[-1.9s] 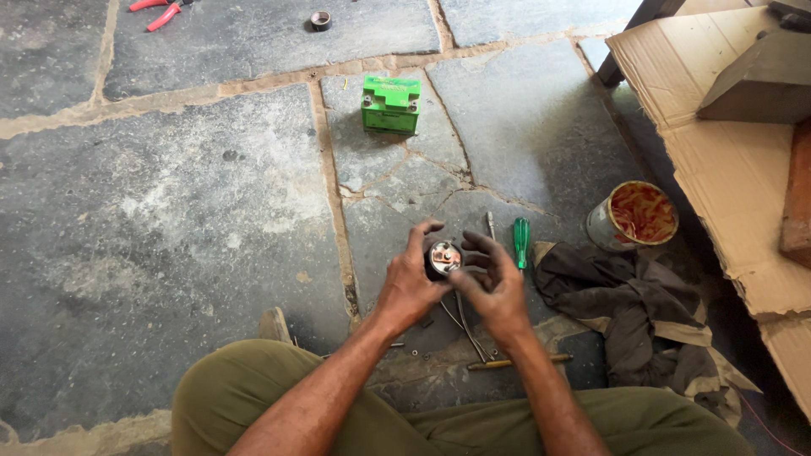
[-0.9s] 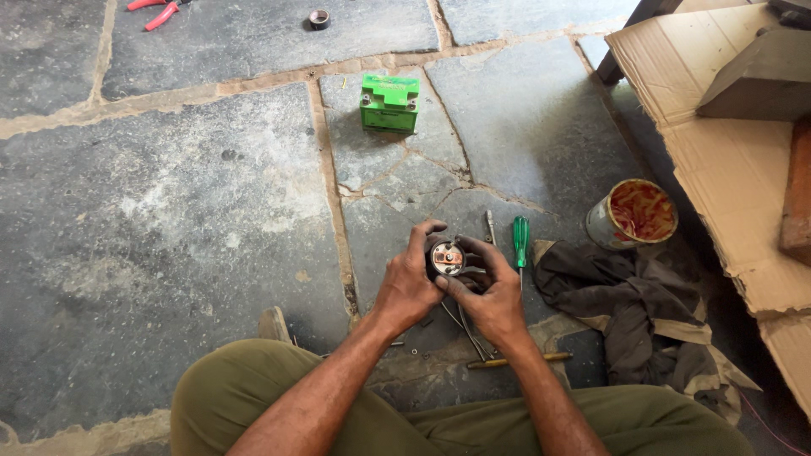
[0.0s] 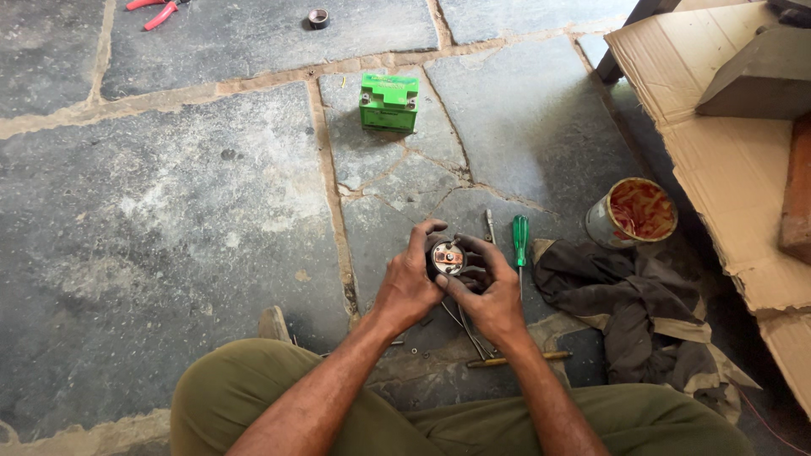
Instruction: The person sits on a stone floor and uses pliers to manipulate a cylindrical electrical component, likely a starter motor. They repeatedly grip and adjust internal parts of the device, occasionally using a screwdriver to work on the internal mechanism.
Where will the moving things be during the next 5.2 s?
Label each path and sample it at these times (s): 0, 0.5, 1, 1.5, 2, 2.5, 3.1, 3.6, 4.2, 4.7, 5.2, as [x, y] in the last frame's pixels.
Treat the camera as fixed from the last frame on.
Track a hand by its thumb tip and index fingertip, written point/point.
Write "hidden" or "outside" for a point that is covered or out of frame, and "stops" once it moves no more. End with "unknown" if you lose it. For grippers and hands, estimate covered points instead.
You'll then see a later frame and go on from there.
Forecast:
cylindrical starter solenoid with copper contacts: [446, 258] [442, 255] [444, 259] [446, 262] [435, 282] [444, 280] [437, 282] [418, 258] [419, 263] [426, 267] [439, 280]
thin flat metal file: [451, 315] [451, 315] [451, 315] [451, 315] [451, 315] [451, 315] [451, 315] [451, 315] [452, 301] [452, 289] [543, 208]
left hand: [449, 274]/[440, 224] [465, 278]/[435, 223] [469, 281]/[438, 227] [466, 284]/[440, 227] [435, 303]/[420, 247] [436, 301]/[439, 246] [443, 310]/[430, 266] [451, 272]/[415, 250] [446, 285]/[418, 248] [451, 289]/[430, 247] [458, 301]/[442, 258]
right hand: [441, 281]/[460, 238] [508, 245]/[516, 229] [467, 294]/[496, 258] [466, 289]/[494, 245] [464, 288]/[480, 240] [443, 301]/[453, 253] [470, 271]/[474, 247] [455, 322]/[453, 304] [441, 350]/[436, 326] [469, 320]/[470, 309] [560, 266]/[543, 245]

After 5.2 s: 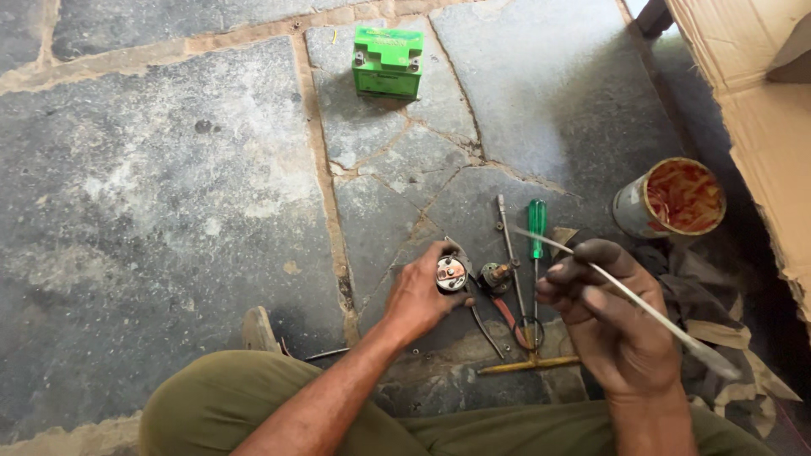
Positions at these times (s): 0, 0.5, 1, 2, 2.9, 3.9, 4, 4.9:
thin flat metal file: [627, 296] [491, 338] [465, 328] [448, 338] [444, 338] [455, 355] [457, 356] [458, 314]
left hand: [470, 299]/[453, 250] [466, 303]/[455, 259] [459, 297]/[454, 262] [452, 291]/[452, 264] [448, 291]/[451, 263] [453, 290]/[453, 265] [454, 287]/[451, 264] [457, 295]/[454, 267]
right hand: [599, 284]/[578, 254] [483, 332]/[483, 299] [467, 333]/[467, 305] [458, 342]/[457, 306] [455, 345]/[455, 303] [458, 346]/[455, 301] [458, 347]/[456, 301] [451, 327]/[453, 299]

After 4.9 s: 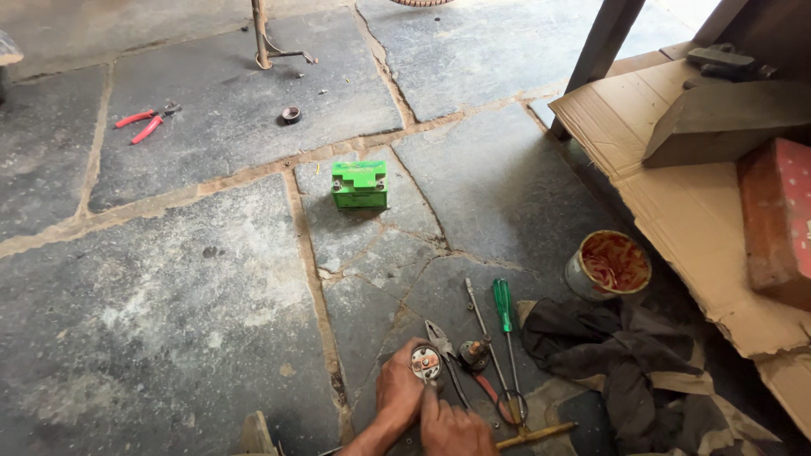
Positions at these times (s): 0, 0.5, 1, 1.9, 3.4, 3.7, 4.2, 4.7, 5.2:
thin flat metal file: [426, 390] [423, 388] [423, 390] [425, 413] [421, 417] stops

